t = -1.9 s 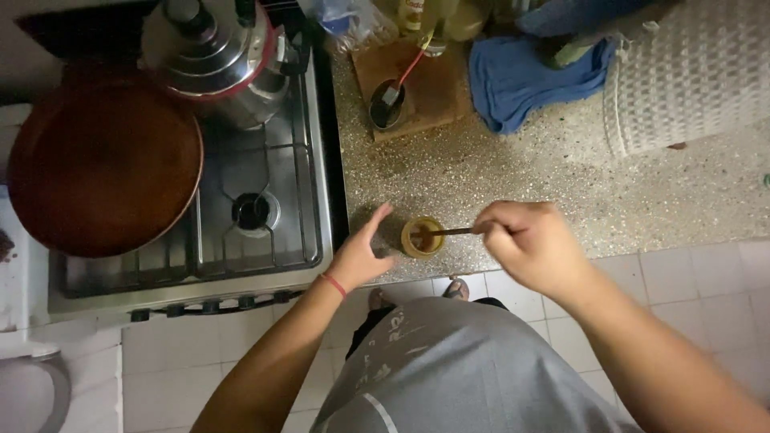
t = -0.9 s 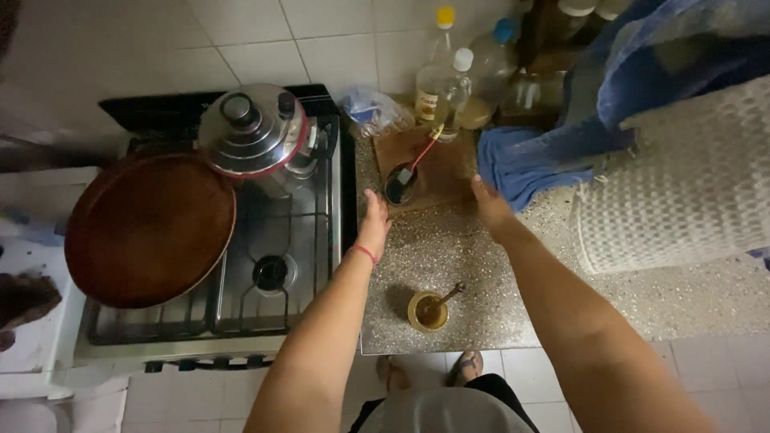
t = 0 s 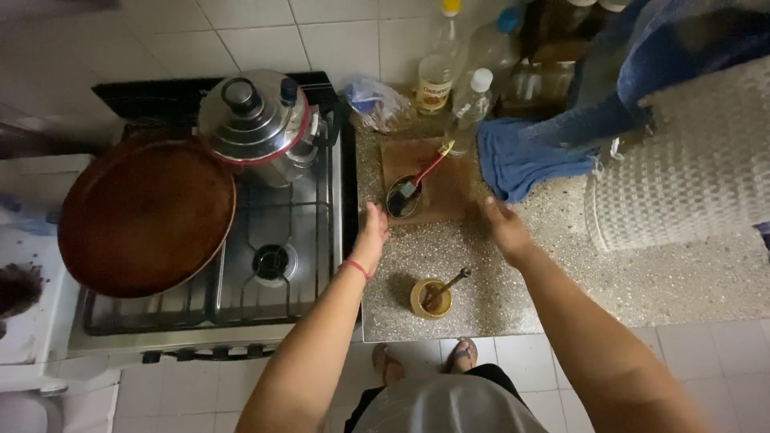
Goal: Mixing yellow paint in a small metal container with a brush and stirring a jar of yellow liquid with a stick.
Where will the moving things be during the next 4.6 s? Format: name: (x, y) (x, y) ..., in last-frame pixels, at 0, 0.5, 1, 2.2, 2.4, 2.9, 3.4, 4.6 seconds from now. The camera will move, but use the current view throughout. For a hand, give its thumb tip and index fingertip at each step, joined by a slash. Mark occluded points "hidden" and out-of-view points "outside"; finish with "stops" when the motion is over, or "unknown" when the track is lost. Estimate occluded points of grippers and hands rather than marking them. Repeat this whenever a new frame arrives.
thin dark stirring stick: (449, 284) (449, 284) (446, 305) (436, 301) (441, 301) (440, 304) (441, 301) (440, 297)
clear bottle with white cap: (469, 114) (431, 175) stops
left hand: (364, 203)/(377, 206) (435, 335)/(412, 268) (448, 322)/(439, 289) (438, 323)/(431, 298) stops
right hand: (488, 198)/(491, 208) (475, 299)/(457, 260) (435, 310)/(454, 312) (431, 304)/(435, 305) (434, 301)/(439, 304) (434, 305)/(439, 307) (435, 303)/(438, 303) (436, 299)/(435, 295)

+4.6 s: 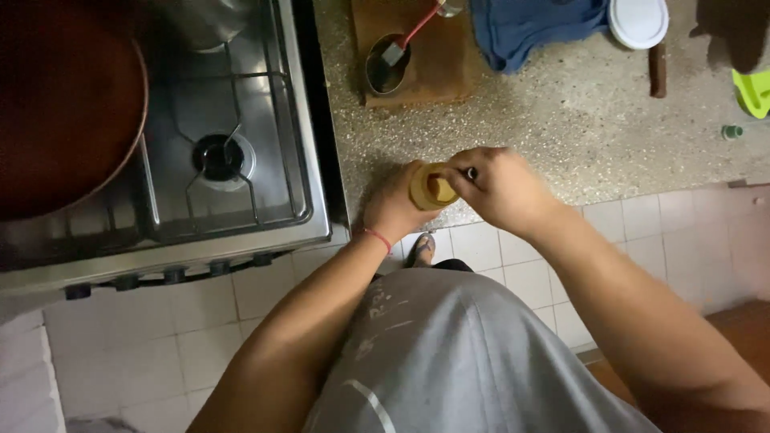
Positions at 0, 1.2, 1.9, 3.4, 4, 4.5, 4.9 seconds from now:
right hand: (452, 179)/(448, 175) (454, 187)/(458, 196) (453, 183)/(457, 187) (455, 189)/(466, 197) stops

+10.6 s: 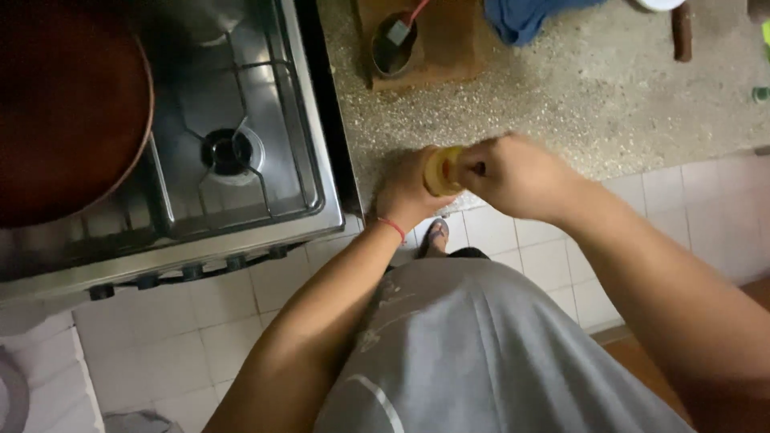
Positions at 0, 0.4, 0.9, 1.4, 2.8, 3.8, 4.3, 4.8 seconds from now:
small jar of yellow liquid: (444, 171) (450, 172) (447, 170) (445, 171) (446, 171) (465, 186) (485, 195) (489, 193)
thin dark stirring stick: (466, 168) (474, 162) (471, 163) (466, 163) (473, 178) (668, 248) (659, 281) (665, 277)
left hand: (456, 193)/(446, 165) (457, 189)/(443, 169) (457, 190)/(442, 165) (455, 193)/(445, 162) (457, 195)/(447, 160) (469, 188)/(453, 139) (480, 187)/(470, 145) (485, 185)/(474, 139)
right hand: (460, 170)/(476, 178) (471, 162)/(489, 174) (474, 163)/(490, 175) (468, 169)/(474, 172) (472, 182)/(465, 181) (725, 286)/(675, 270) (725, 334)/(670, 317) (732, 339)/(674, 311)

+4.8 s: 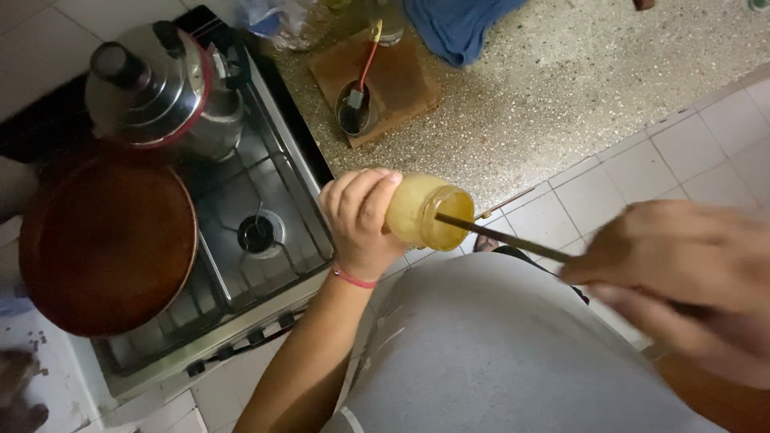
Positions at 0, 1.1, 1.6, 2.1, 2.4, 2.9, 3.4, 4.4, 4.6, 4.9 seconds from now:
small jar of yellow liquid: (427, 213) (423, 216) (425, 215) (425, 207) (432, 210) (424, 204) (431, 199) stops
thin dark stirring stick: (539, 249) (562, 241) (559, 229) (547, 233) (516, 272) (550, 245) (550, 218) (556, 207) (558, 204) (560, 200)
left hand: (427, 207)/(394, 177) (424, 214)/(388, 183) (418, 208)/(391, 179) (418, 199)/(394, 172) (432, 206)/(394, 173) (422, 196)/(387, 169) (422, 191)/(395, 163) (419, 190)/(406, 156) (423, 191)/(408, 162) (417, 188)/(400, 164)
right hand: (600, 289)/(559, 276) (642, 263)/(617, 252) (687, 267)/(635, 248) (635, 269)/(599, 251) (578, 321)/(549, 292) (644, 268)/(612, 263) (665, 259)/(619, 226) unknown

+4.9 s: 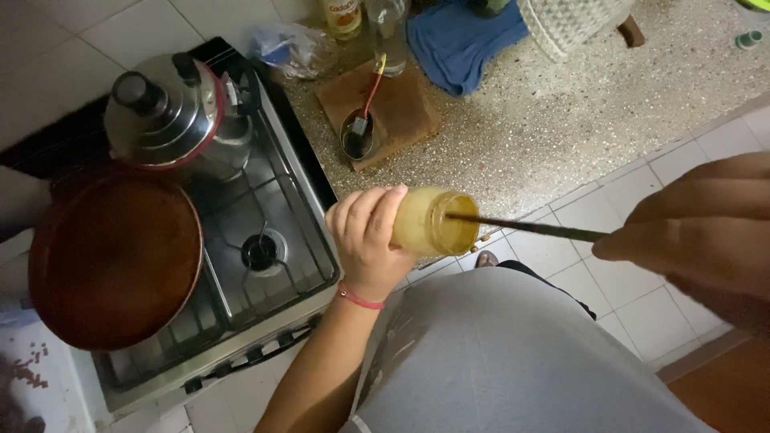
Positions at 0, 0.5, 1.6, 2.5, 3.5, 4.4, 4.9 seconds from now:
small jar of yellow liquid: (433, 221) (435, 213) (438, 210) (360, 245) (425, 315) (433, 341) (434, 338)
thin dark stirring stick: (547, 230) (513, 228) (516, 210) (488, 105) (388, 99) (365, 120) (365, 120)
clear bottle with white cap: (386, 34) (386, 34) (386, 34) (386, 34) (386, 34) (360, 4) outside
left hand: (416, 212)/(400, 190) (413, 208)/(403, 182) (412, 203)/(409, 178) (386, 249)/(334, 227) (445, 294)/(401, 304) (447, 320)/(406, 338) (451, 318)/(404, 339)
right hand: (650, 274)/(593, 249) (573, 259)/(547, 236) (581, 188)/(583, 193) (554, 110)/(544, 121) (407, 76)/(415, 64) (359, 44)/(376, 3) (407, 57)/(406, 58)

